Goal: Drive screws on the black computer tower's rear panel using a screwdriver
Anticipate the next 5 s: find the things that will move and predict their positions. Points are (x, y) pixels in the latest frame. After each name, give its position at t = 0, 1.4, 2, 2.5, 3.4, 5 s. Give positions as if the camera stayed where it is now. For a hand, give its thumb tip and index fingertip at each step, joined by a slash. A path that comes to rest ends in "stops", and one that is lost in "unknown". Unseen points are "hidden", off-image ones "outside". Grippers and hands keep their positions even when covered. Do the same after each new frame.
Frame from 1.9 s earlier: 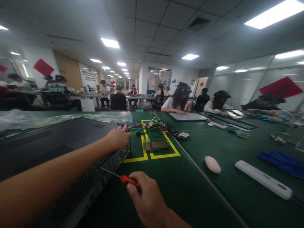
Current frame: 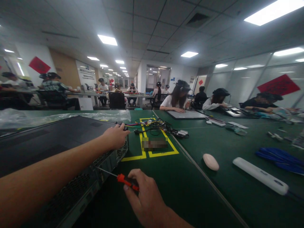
left hand: (124, 138)/(129, 131) (124, 137)/(128, 131) (124, 138)/(129, 132) (124, 138)/(129, 132) (125, 138)/(128, 132) (121, 134)/(124, 129)
right hand: (126, 186)/(126, 183) (126, 185)/(124, 180) (126, 189)/(124, 179) (128, 188)/(125, 179) (128, 187)/(125, 181) (124, 184)/(123, 176)

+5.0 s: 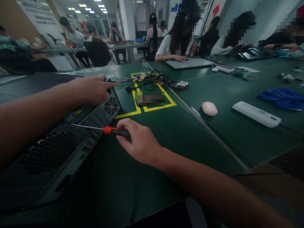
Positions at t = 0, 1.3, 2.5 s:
right hand: (118, 135)/(115, 129) (111, 136)/(116, 133) (115, 138)/(115, 131)

